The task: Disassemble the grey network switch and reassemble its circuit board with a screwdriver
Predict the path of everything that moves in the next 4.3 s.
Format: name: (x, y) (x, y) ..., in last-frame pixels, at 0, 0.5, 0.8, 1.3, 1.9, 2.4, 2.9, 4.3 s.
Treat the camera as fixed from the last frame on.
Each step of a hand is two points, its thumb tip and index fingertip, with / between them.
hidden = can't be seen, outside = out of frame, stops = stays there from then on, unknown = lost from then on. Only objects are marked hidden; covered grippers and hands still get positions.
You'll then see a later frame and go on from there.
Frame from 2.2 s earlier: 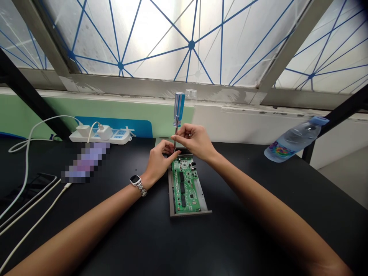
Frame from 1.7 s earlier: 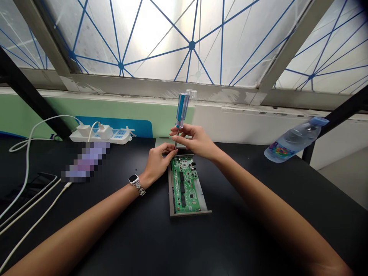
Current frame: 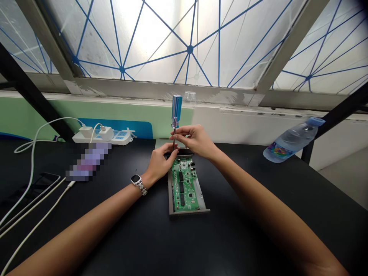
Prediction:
blue-handled screwdriver: (175, 120) (178, 122) (178, 121) (186, 124) (176, 122) (178, 123) (177, 124) (210, 166)
switch base with green circuit board: (186, 185) (186, 185) (186, 185) (186, 185) (186, 185) (186, 185) (186, 185) (175, 185)
left hand: (179, 149)/(179, 147) (179, 148)/(181, 148) (178, 149)/(181, 148) (181, 150)/(183, 149) (176, 149)/(180, 147) (177, 152)/(180, 154) (177, 152)/(178, 156) (164, 172)/(155, 177)
right hand: (174, 137)/(171, 137) (172, 133)/(175, 132) (176, 125)/(171, 126) (172, 127)/(183, 126) (174, 128)/(174, 131) (169, 128)/(184, 130) (168, 126)/(184, 132) (191, 152)/(189, 149)

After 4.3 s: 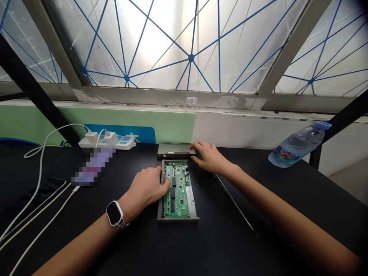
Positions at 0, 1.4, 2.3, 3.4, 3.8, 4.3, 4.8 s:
switch base with green circuit board: (178, 191) (175, 181) (171, 174) (177, 169) (180, 165) stops
grey metal switch cover: (176, 150) (193, 174) (191, 168) (174, 182) (191, 180) stops
left hand: (167, 177)/(158, 183) (174, 163)/(171, 158) (161, 160)/(161, 163) (156, 163)/(156, 165) (167, 170)/(167, 172) (168, 171)/(168, 173) (170, 171)/(169, 173)
right hand: (193, 158)/(191, 154) (209, 171)/(201, 168) (206, 184)/(199, 167) (199, 185)/(185, 173) (200, 185)/(181, 175) (203, 182)/(187, 168) (222, 186)/(229, 190)

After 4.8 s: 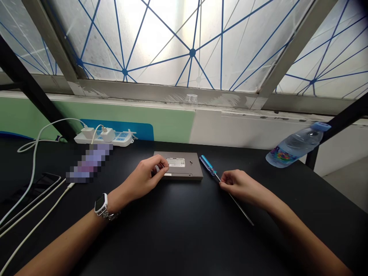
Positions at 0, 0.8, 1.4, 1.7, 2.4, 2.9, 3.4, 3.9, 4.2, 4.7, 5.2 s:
blue-handled screwdriver: (217, 177) (239, 176) (242, 179) (254, 165) (218, 130) (210, 136) (211, 134) (206, 133) (215, 134) (212, 134) (209, 133)
left hand: (167, 168)/(167, 171) (173, 163)/(171, 165) (175, 166)/(174, 169) (181, 169)/(179, 172) (197, 168)/(193, 170) (195, 171)/(191, 173) (193, 167)/(192, 166) (196, 164)/(191, 166) (196, 165)/(197, 167) (195, 164)/(194, 163) (195, 164)/(192, 166)
right hand: (219, 185)/(225, 188) (215, 172)/(212, 173) (215, 174)/(213, 174) (218, 166)/(214, 166) (194, 150)/(195, 158) (192, 155)/(191, 162) (190, 151)/(195, 160) (184, 151)/(198, 159) (192, 158)/(185, 152) (192, 154)/(194, 157) (186, 154)/(194, 153)

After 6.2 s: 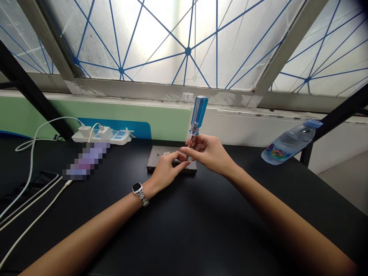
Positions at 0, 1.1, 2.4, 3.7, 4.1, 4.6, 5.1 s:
blue-handled screwdriver: (195, 127) (199, 131) (201, 129) (228, 114) (223, 118) (215, 121) (213, 123)
left hand: (190, 162)/(188, 164) (189, 162)/(191, 165) (188, 163)/(189, 161) (181, 172)/(185, 170) (181, 172)/(186, 171) (182, 173)/(187, 171) (180, 172)/(181, 150)
right hand: (182, 150)/(188, 149) (186, 152)/(182, 147) (185, 153)/(191, 155) (207, 125)/(208, 130) (201, 129)/(202, 134) (200, 130)/(198, 137) (200, 131)/(200, 138)

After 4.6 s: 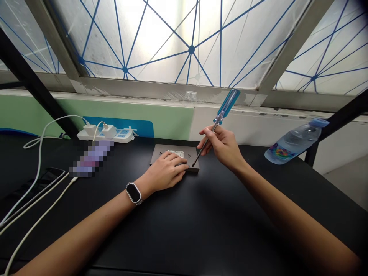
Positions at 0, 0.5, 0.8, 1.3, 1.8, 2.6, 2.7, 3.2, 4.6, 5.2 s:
blue-handled screwdriver: (219, 120) (216, 121) (215, 121) (208, 118) (201, 109) (199, 117) (199, 118) (195, 119) (188, 116) (194, 116)
switch base with green circuit board: (175, 156) (180, 157) (175, 168) (174, 171) (176, 167) (176, 172) stops
grey metal switch cover: (190, 170) (187, 168) (169, 191) (168, 192) (176, 187) (175, 192) stops
left hand: (185, 172)/(189, 169) (182, 170)/(183, 148) (177, 166)/(173, 155) (186, 164)/(193, 156) (183, 159)/(185, 152) (183, 161)/(184, 151) (183, 161)/(185, 151) (185, 161)/(184, 155) (190, 147)/(187, 149) (194, 145)/(186, 149)
right hand: (203, 129)/(202, 135) (204, 129)/(203, 137) (202, 130)/(202, 136) (196, 127)/(196, 132) (192, 117)/(190, 121) (191, 126)/(189, 129) (191, 126)/(189, 129) (188, 128)/(185, 131) (185, 135)/(191, 136) (187, 134)/(187, 136)

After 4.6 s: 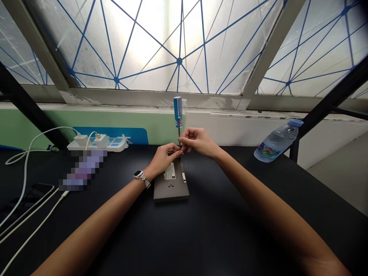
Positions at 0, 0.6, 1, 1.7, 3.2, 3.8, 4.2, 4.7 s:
left hand: (183, 151)/(180, 154) (187, 149)/(179, 154) (189, 152)/(184, 156) (189, 150)/(188, 152) (187, 149)/(185, 153) (185, 151)/(186, 153) (187, 150)/(183, 151) (186, 150)/(186, 154)
right hand: (177, 140)/(183, 141) (179, 140)/(180, 141) (176, 140)/(181, 136) (179, 137)/(175, 136) (178, 140)/(183, 144) (182, 138)/(177, 138) (178, 140)/(184, 141) (182, 140)/(179, 139)

